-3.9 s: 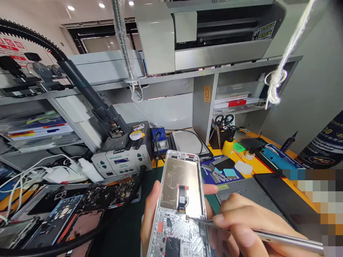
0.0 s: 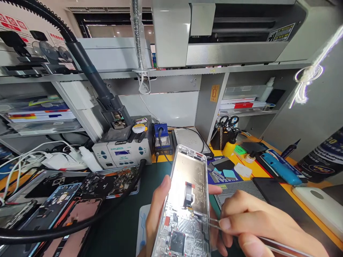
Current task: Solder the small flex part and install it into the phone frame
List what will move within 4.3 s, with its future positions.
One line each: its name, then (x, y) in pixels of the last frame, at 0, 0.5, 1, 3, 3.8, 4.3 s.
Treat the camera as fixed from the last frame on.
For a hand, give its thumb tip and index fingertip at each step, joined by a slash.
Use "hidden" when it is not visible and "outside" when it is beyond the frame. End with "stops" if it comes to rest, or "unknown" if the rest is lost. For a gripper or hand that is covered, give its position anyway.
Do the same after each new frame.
silver phone frame: (185, 211) (188, 207) (191, 206) (191, 209) (189, 207) (188, 205)
long metal tweezers: hidden hidden (269, 232) (273, 240) (269, 240) (275, 223)
left hand: (166, 174)/(217, 189) (173, 175)/(215, 188) (172, 181)/(203, 184) (178, 194)/(200, 190) unknown

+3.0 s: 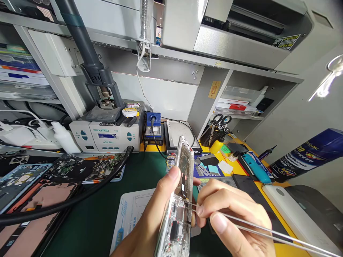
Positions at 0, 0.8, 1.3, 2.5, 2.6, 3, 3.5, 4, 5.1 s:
silver phone frame: (180, 198) (178, 196) (177, 195) (179, 195) (179, 194) (174, 194) (175, 197) stops
long metal tweezers: (260, 230) (257, 230) (265, 215) (267, 216) (268, 216) (266, 225) (259, 233) (259, 235) (257, 233)
right hand: (212, 214)/(200, 225) (212, 212)/(198, 225) (217, 199)/(206, 216) (211, 191)/(203, 212) (212, 192)/(204, 212) (210, 205)/(200, 214) (206, 218)/(199, 226) (205, 218)/(197, 227) (203, 216)/(196, 224)

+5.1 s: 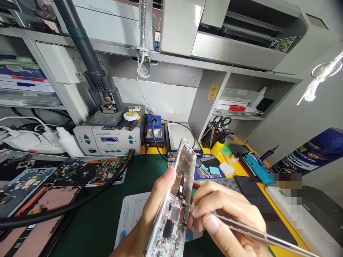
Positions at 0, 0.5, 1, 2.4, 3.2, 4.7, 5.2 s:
silver phone frame: (175, 200) (166, 191) (165, 191) (175, 201) stops
long metal tweezers: (255, 233) (254, 194) (253, 203) (235, 196) (236, 195) (235, 196) (239, 201)
left hand: (173, 164)/(202, 173) (150, 162)/(190, 172) (151, 159)/(193, 173) (159, 176)/(198, 176) (159, 175)/(188, 173) (160, 176)/(187, 166) (161, 176)/(186, 169)
right hand: (203, 217)/(195, 225) (226, 184)/(213, 195) (210, 193)/(205, 200) (198, 195)/(200, 209) (198, 194)/(199, 209) (198, 194)/(199, 208) (200, 196)/(202, 210)

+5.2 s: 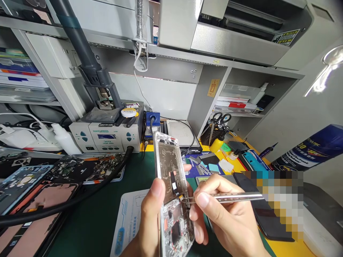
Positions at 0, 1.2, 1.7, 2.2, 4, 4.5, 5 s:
long metal tweezers: (238, 198) (242, 197) (241, 199) (241, 200) (245, 204) (244, 202) (241, 198)

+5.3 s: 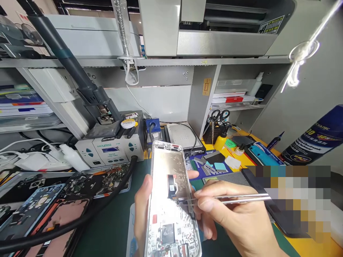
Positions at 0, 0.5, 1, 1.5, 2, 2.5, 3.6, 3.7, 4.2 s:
long metal tweezers: (244, 198) (248, 202) (249, 203) (250, 205) (251, 206) (252, 206) (253, 208) (254, 208) (255, 210)
left hand: (148, 172)/(199, 174) (152, 176)/(197, 175) (152, 174)/(199, 173) (150, 175)/(197, 173) (150, 175)/(197, 172) (149, 175)/(196, 178) (148, 177)/(197, 177) stops
right hand: (197, 200)/(193, 205) (193, 202)/(192, 204) (192, 206)/(194, 206) (191, 205)/(193, 208) (193, 209)/(195, 214) (196, 205)/(197, 215) (195, 205)/(196, 221) (195, 207)/(196, 221) (194, 210)/(194, 219)

